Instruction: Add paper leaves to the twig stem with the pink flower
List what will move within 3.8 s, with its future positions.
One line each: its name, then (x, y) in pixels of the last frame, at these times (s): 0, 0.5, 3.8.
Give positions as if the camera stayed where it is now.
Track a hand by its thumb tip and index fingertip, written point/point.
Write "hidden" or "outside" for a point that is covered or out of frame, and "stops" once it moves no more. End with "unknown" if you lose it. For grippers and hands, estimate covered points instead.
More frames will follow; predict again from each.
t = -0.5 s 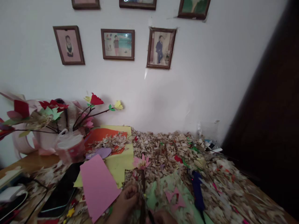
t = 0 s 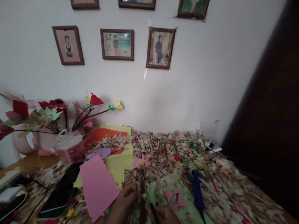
black-handled scissors: hidden (156, 199) (165, 181)
left hand: (141, 193)/(136, 195) (148, 214)/(144, 215) (149, 210)/(145, 210)

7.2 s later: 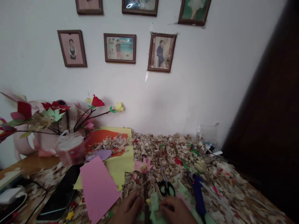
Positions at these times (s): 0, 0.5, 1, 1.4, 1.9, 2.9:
blue hot glue gun: (199, 192) (199, 192) (204, 186) (207, 183) (197, 181) (193, 181)
left hand: (142, 195)/(142, 208) (142, 194)/(142, 207) (142, 194)/(143, 207) (142, 194)/(143, 208) (145, 198)/(146, 209) (167, 174)/(171, 174)

